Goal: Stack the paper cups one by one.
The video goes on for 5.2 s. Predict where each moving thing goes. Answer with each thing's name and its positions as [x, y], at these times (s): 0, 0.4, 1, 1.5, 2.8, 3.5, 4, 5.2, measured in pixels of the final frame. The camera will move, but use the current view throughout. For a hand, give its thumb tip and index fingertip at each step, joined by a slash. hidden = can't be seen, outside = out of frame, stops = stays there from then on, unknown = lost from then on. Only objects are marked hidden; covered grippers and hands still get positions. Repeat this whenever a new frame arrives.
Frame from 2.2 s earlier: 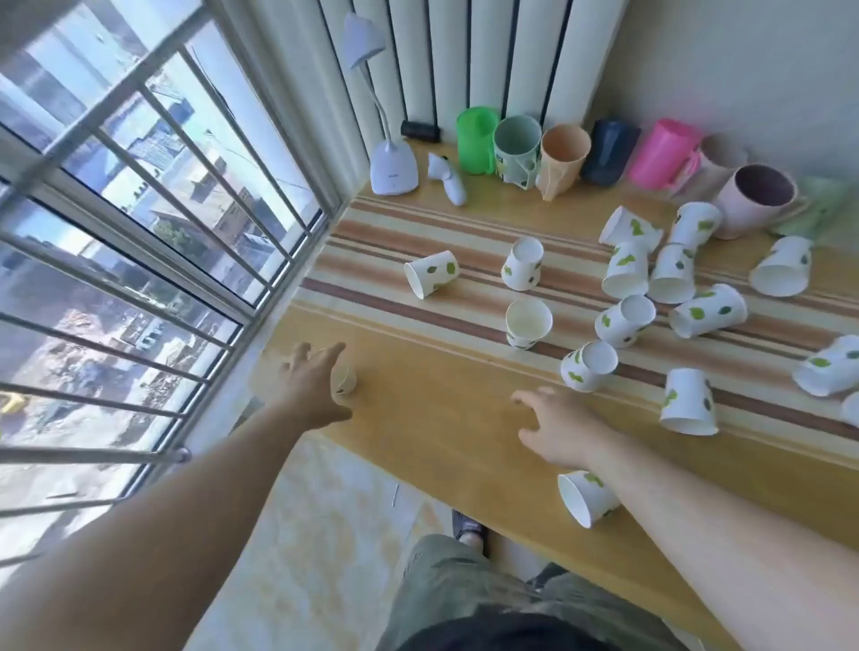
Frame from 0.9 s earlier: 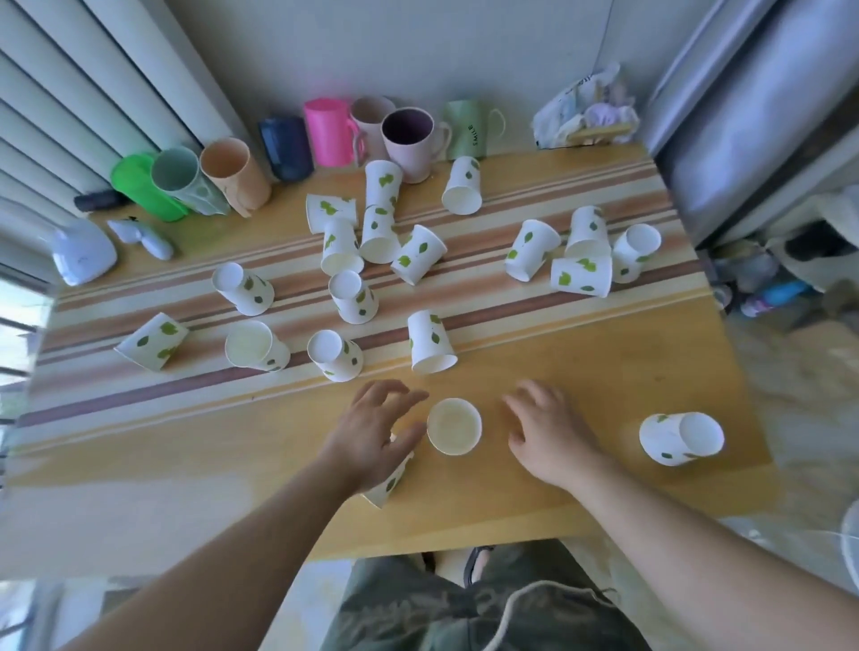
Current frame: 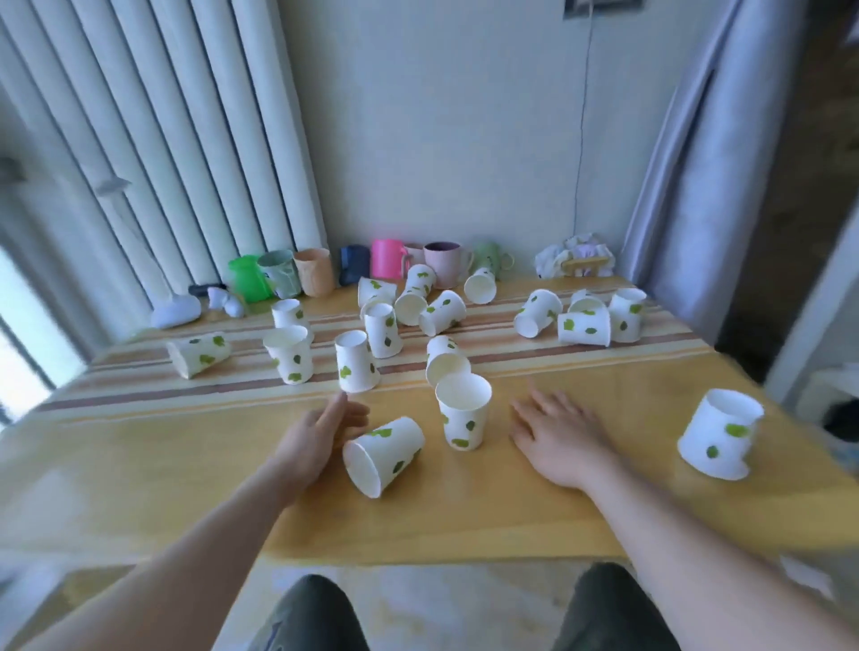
white paper cup with green leaves: [463, 411] [464, 405] [457, 412] [459, 414] [420, 399] [389, 390] [390, 387] [436, 374]
white paper cup with green leaves: [384, 455] [396, 432] [455, 380] [460, 391] [429, 380] hidden hidden hidden
white paper cup with green leaves: [721, 434] [721, 434] [721, 434] [721, 434] [470, 337] [394, 366] [395, 363] hidden
white paper cup with green leaves: [447, 361] [447, 361] [447, 361] [447, 361] hidden [464, 358] [456, 354] [437, 348]
left hand: [346, 390]/[372, 416] [401, 464]/[388, 408] [467, 396]/[460, 341] [475, 430]/[458, 408] [435, 425]/[424, 385] [406, 406]/[386, 391] [408, 404]/[388, 392] [398, 402]/[378, 390]
right hand: [511, 419]/[512, 393] [455, 443]/[465, 396] [432, 435]/[453, 398] [518, 442]/[508, 393] [448, 366]/[468, 324] [505, 367]/[441, 340] [429, 376]/[440, 350] [420, 386]/[433, 357]

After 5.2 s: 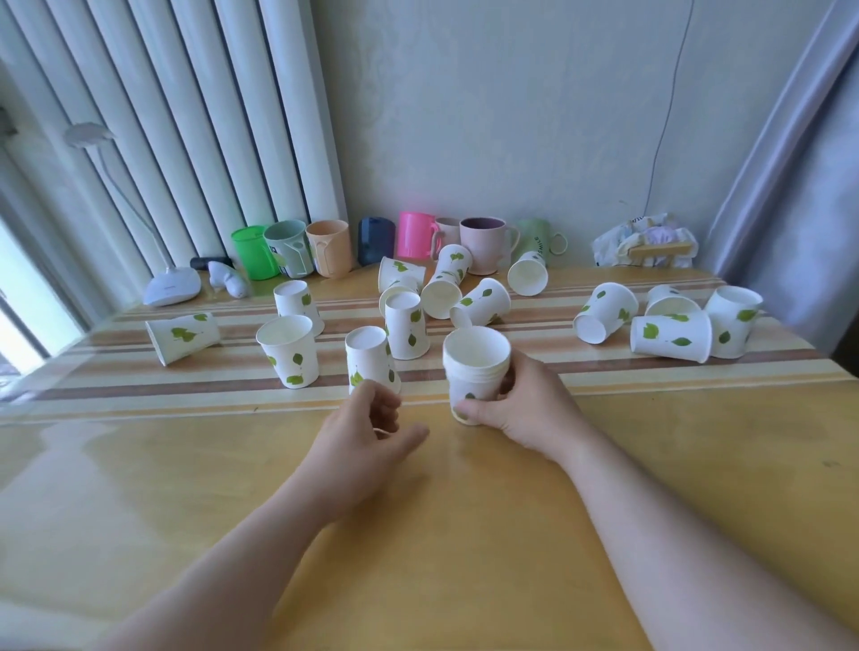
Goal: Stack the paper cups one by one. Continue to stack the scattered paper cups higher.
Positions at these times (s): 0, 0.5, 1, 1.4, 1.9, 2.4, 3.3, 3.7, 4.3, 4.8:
white paper cup with green leaves: [474, 392] [474, 388] [473, 386] [471, 385] [478, 387] [471, 389] [474, 392] [458, 391] [341, 377] [341, 379]
white paper cup with green leaves: [370, 358] [371, 370] [395, 378] [420, 297] [458, 329] [471, 347] hidden hidden hidden hidden
white paper cup with green leaves: [289, 350] [289, 350] [289, 350] [289, 350] [289, 350] [287, 344] [459, 328] [456, 348] [342, 335] [345, 333]
white paper cup with green leaves: [183, 337] [183, 337] [183, 337] [183, 337] [183, 337] [183, 337] [183, 337] [183, 337] [194, 338] [257, 281]
left hand: [424, 431]/[398, 413] [385, 374]/[379, 333] [410, 399]/[403, 339] [454, 318]/[396, 256] [487, 374]/[427, 304] [324, 362]/[272, 310] [483, 361]/[449, 291] [246, 367]/[232, 338] [209, 357]/[176, 320] [237, 273]/[218, 256]
right hand: [453, 409]/[472, 370] [457, 414]/[468, 371] [457, 411]/[469, 370] [457, 411]/[466, 369] [457, 410]/[465, 368] [455, 413]/[466, 373] [454, 412]/[465, 371] [442, 416]/[456, 377] [319, 401]/[343, 372] [319, 400]/[344, 371]

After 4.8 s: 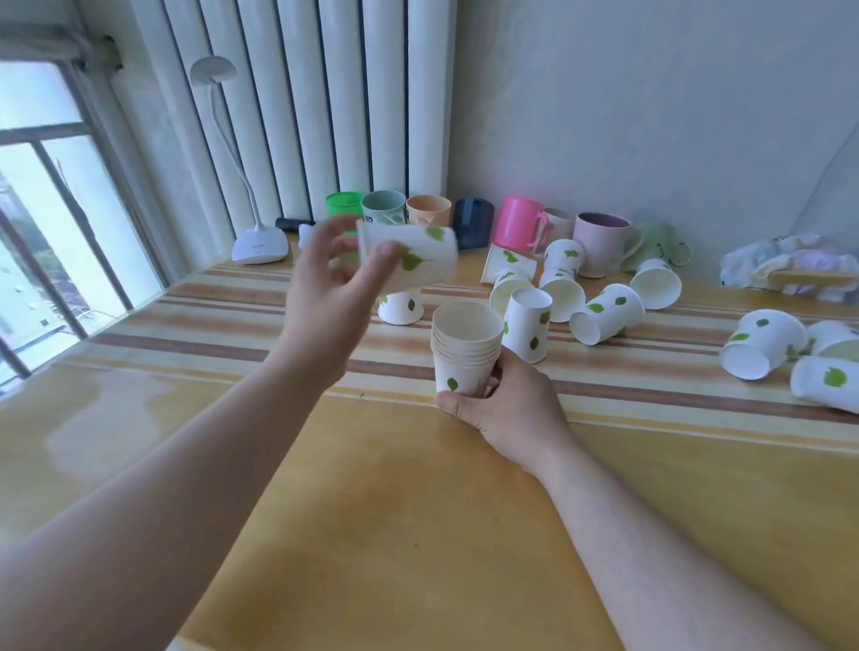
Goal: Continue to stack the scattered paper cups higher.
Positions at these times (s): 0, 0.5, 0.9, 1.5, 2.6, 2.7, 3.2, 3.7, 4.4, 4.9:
white paper cup with green leaves: [462, 377] [459, 378] [460, 377] [429, 358] [431, 354] [436, 351] [502, 363] stops
white paper cup with green leaves: [408, 256] [468, 301] [465, 323] [427, 301] hidden hidden hidden hidden hidden hidden
white paper cup with green leaves: [526, 325] [526, 325] [526, 325] [521, 326] [462, 278] [467, 282] [514, 307] [498, 308] [498, 308] hidden
white paper cup with green leaves: [400, 307] [400, 307] [400, 307] [400, 307] [400, 307] [400, 307] [400, 307] [403, 296] [438, 233] [497, 298]
left hand: [393, 245]/[368, 222] [473, 314]/[486, 235] [484, 402]/[473, 353] [452, 363]/[433, 322] [457, 367]/[443, 324] [456, 367]/[443, 328] [397, 352]/[406, 319] [417, 300]/[410, 262] [483, 256]/[468, 229] [536, 360]/[505, 317]
right hand: [439, 398]/[463, 369] [435, 398]/[463, 367] [437, 397]/[459, 361] [516, 341]/[535, 330] [428, 315]/[458, 272] [432, 338]/[462, 282] [478, 371]/[506, 349] [478, 367]/[501, 343] [479, 362]/[500, 336] [482, 365]/[497, 334]

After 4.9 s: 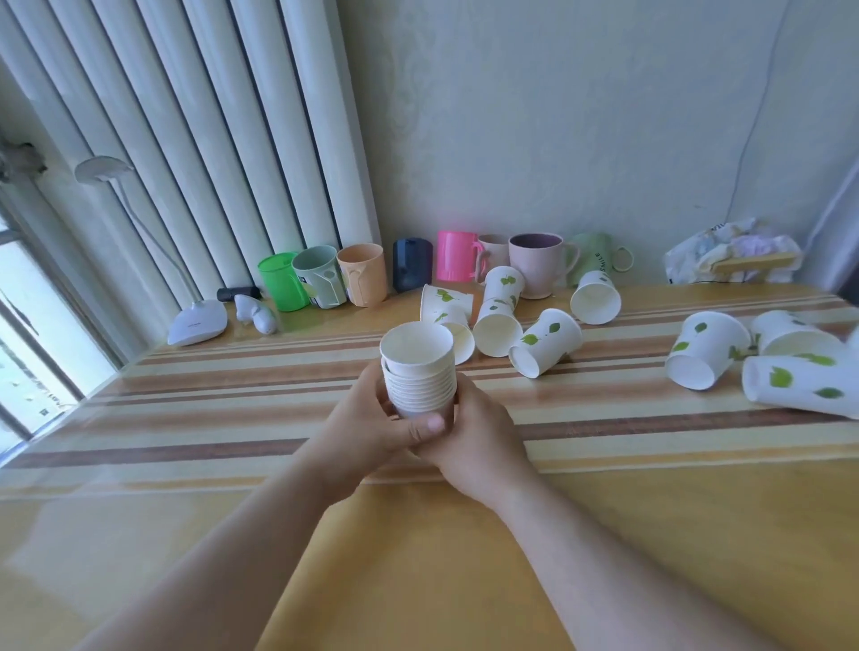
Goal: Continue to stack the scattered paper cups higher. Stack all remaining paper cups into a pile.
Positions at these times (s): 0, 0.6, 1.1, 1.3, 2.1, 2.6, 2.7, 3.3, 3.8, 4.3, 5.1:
white paper cup with green leaves: [424, 421] [420, 419] [430, 424] [472, 440] [511, 467] [512, 468] [512, 468] [509, 468] [483, 445] [501, 476] [637, 446]
white paper cup with green leaves: [417, 352] [422, 353] [438, 358] [492, 373] hidden hidden hidden hidden hidden hidden hidden
white paper cup with green leaves: [545, 342] [539, 345] [558, 346] [547, 305] [550, 387] [545, 389] [544, 390] [540, 383] hidden hidden hidden
white paper cup with green leaves: [706, 349] [706, 349] [706, 349] [706, 349] [694, 351] [624, 366] [608, 352] [577, 346] [564, 333] [503, 383] [713, 393]
white paper cup with green leaves: [801, 383] [801, 383] [801, 383] [801, 383] [801, 383] [801, 383] [801, 383] [801, 383] [801, 383] [801, 383] [813, 358]
left hand: [451, 422]/[428, 371] [451, 424]/[422, 392] [458, 432]/[432, 396] [488, 464]/[464, 403] [537, 500]/[526, 420] [534, 502]/[522, 430] [533, 502]/[519, 434] [531, 500]/[514, 436] [513, 478]/[490, 402] [525, 508]/[497, 443] [661, 503]/[646, 421]
right hand: [404, 432]/[419, 392] [552, 315]/[602, 308] [553, 326]/[576, 325] [536, 288]/[573, 267] [672, 391]/[692, 336] [642, 384]/[671, 357] [610, 390]/[645, 327] [564, 382]/[579, 344] [565, 348]/[569, 315] [586, 442]/[587, 377] outside

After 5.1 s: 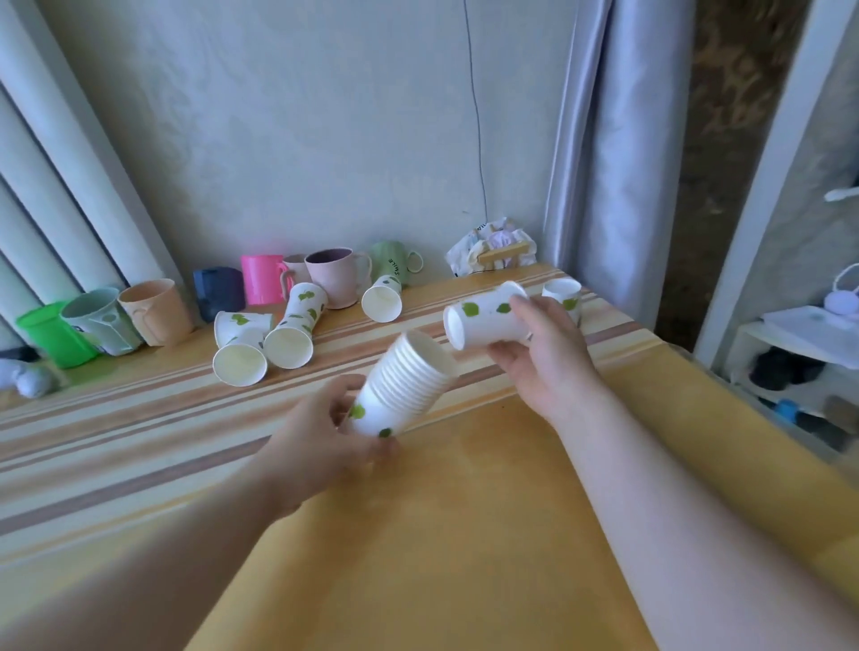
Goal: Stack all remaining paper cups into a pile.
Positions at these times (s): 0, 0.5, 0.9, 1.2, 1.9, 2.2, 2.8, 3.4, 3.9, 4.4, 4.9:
white paper cup with green leaves: [374, 416] [433, 384] [435, 388] [436, 388] [435, 389] [437, 388] [426, 384] [416, 395] [414, 405] stops
white paper cup with green leaves: [486, 319] [454, 300] [462, 315] [468, 314] hidden hidden hidden hidden hidden hidden hidden
white paper cup with green leaves: [562, 299] [562, 299] [553, 310] [564, 323] [474, 278] [467, 305] [465, 308] hidden hidden hidden hidden
white paper cup with green leaves: [513, 304] [513, 304] [513, 304] [513, 304] [522, 308] [525, 309] [531, 265] [417, 301] [420, 308] [401, 311] hidden
white paper cup with green leaves: [240, 360] [240, 360] [240, 360] [240, 360] [240, 360] [240, 360] [240, 360] [240, 360] [250, 359] [248, 316] [366, 285]
left hand: [392, 457]/[383, 394] [461, 400]/[427, 363] [463, 401]/[426, 370] [465, 402]/[426, 372] [464, 402]/[426, 366] [463, 399]/[426, 365] [454, 394]/[420, 363] [437, 410]/[412, 374] [275, 379]/[247, 327] [267, 314]/[207, 285] [369, 274]/[353, 251]
right hand: [507, 304]/[514, 306] [481, 291]/[504, 261] [541, 325]/[555, 267] [561, 331]/[568, 300] [466, 317]/[470, 247] [519, 317]/[538, 273] [534, 263]/[523, 259] [386, 385]/[404, 347] [390, 396]/[405, 350] [393, 400]/[402, 343] [388, 400]/[401, 339]

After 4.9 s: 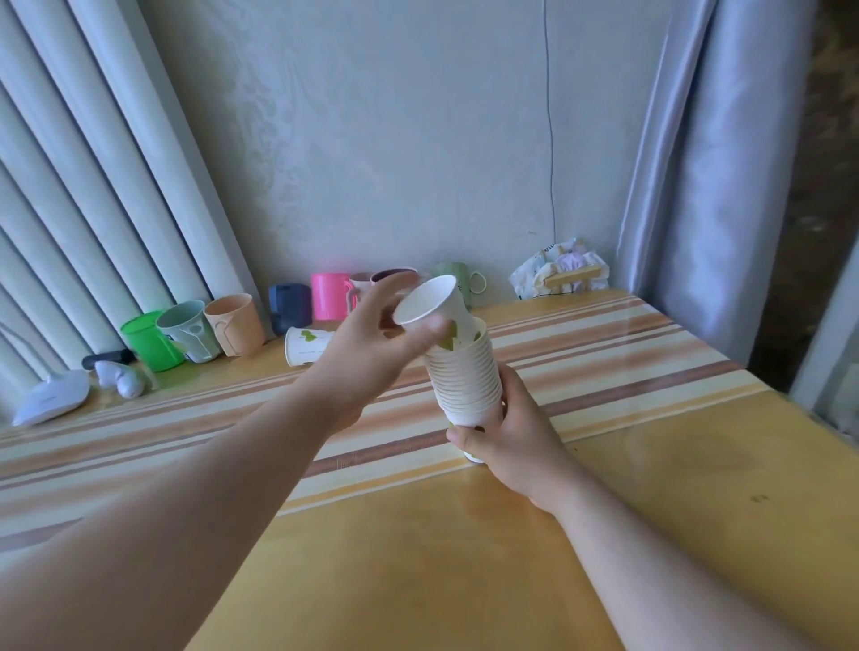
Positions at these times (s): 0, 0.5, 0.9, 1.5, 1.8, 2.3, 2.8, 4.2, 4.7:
white paper cup with green leaves: [438, 314] [459, 324] [454, 324] hidden hidden hidden hidden hidden hidden
white paper cup with green leaves: [354, 360] [357, 357] [344, 340] [429, 303] [453, 325] [460, 325] [453, 324] hidden hidden
white paper cup with green leaves: [309, 346] [309, 346] [309, 346] [309, 346] [309, 346] [322, 346] [405, 264] [445, 299] [453, 329]
left hand: [446, 307]/[427, 280] [394, 365]/[336, 347] [367, 355]/[322, 334] [442, 311]/[425, 256] [339, 319]/[319, 307] [304, 346]/[304, 351] [383, 240]/[372, 255] [451, 300]/[429, 269] [365, 369]/[351, 349]
right hand: [453, 433]/[468, 369] [456, 431]/[472, 370] [448, 434]/[474, 359] [450, 436]/[470, 387] stops

